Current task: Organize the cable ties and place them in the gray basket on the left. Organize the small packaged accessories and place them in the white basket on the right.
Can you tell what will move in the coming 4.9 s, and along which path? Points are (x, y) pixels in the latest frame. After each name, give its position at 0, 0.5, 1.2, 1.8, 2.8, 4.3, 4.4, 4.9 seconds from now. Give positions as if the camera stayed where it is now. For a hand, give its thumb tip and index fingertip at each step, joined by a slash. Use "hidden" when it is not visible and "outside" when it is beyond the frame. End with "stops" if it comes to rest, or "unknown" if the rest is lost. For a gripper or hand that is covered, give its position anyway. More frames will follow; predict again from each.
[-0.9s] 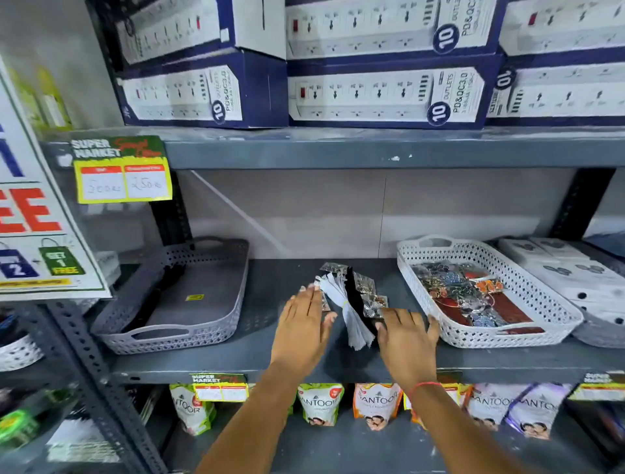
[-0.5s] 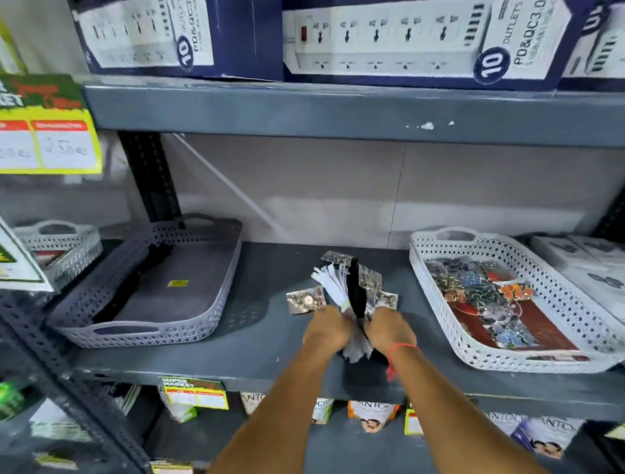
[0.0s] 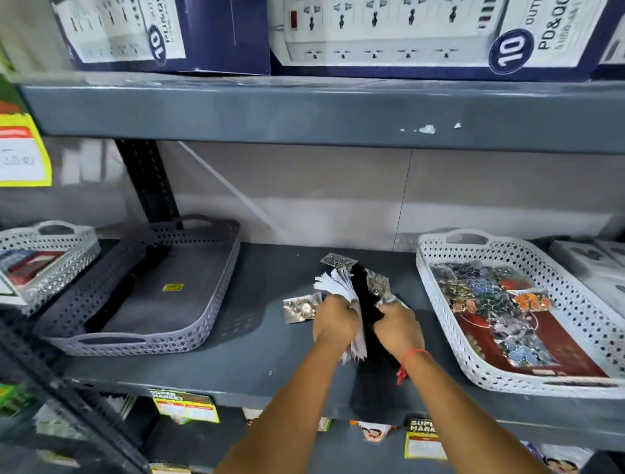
white cable tie bundle: (349, 313) (273, 283) (241, 320) stops
black cable tie bundle: (368, 311) (297, 268) (270, 323) stops
packet of bronze buttons: (301, 308) (301, 308) (317, 307) (332, 357) (334, 369) (329, 360) (324, 358) (403, 296)
packet of silver-gray buttons: (395, 302) (395, 302) (390, 323) (388, 350) (387, 367) (390, 355) (391, 356) (467, 297)
packet of blue buttons: (339, 261) (339, 261) (339, 261) (339, 261) (342, 261) (336, 320) stops
packet of gold buttons: (377, 283) (377, 283) (377, 283) (377, 283) (381, 290) (382, 326) stops
left hand: (347, 309)/(349, 323) (263, 280)/(275, 273) (306, 303)/(304, 283) (321, 351)/(329, 347) (328, 265)/(325, 244) (313, 360)/(310, 362) (309, 357)/(306, 355) (384, 305)/(396, 298)
right hand: (382, 322)/(375, 324) (298, 284)/(301, 267) (384, 314)/(384, 307) (382, 350)/(386, 322) (382, 301)/(387, 298) (389, 367)/(405, 358) (389, 367)/(396, 362) (480, 310)/(490, 303)

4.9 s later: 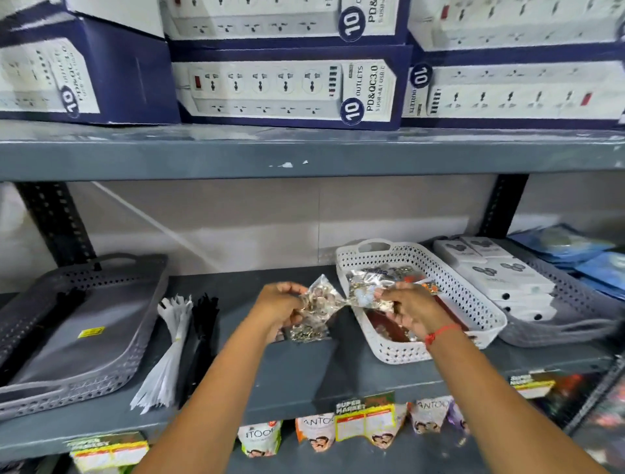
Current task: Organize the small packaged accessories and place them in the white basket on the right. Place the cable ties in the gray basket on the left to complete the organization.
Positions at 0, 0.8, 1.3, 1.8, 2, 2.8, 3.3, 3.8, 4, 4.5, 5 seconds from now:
white cable tie bundle: (170, 352) (170, 352) (170, 352) (170, 352) (170, 352) (170, 352) (170, 352) (176, 333) (175, 345) (186, 325) (90, 320)
black cable tie bundle: (198, 347) (198, 347) (198, 347) (198, 347) (198, 347) (198, 347) (198, 347) (198, 347) (198, 347) (199, 335) (105, 324)
packet of bronze buttons: (320, 299) (379, 314) hidden hidden hidden hidden hidden hidden hidden hidden hidden
packet of silver-gray buttons: (369, 291) (423, 312) hidden hidden hidden hidden hidden hidden hidden hidden hidden
packet of blue buttons: (278, 335) (278, 335) (274, 333) (269, 330) (270, 327) (412, 321) (405, 333) hidden hidden hidden hidden
packet of gold buttons: (309, 331) (309, 331) (309, 331) (308, 331) (307, 328) (448, 320) (452, 327) hidden hidden hidden hidden
left hand: (301, 307)/(308, 298) (365, 294)/(365, 292) (281, 306)/(275, 302) (257, 331)/(251, 322) (257, 325)/(258, 313) (381, 315)/(384, 290) (380, 310)/(376, 300) (186, 327)/(177, 321) (168, 347)/(167, 344) (177, 313)/(181, 310) (90, 304)/(91, 305)
right hand: (375, 298)/(380, 291) (440, 293)/(440, 296) (357, 269)/(353, 268) (313, 325)/(315, 319) (314, 320)/(311, 308) (458, 312)/(446, 302) (452, 290)/(438, 282) (252, 303)/(257, 305) (200, 337)/(215, 337) (208, 305)/(208, 309) (114, 293)/(123, 295)

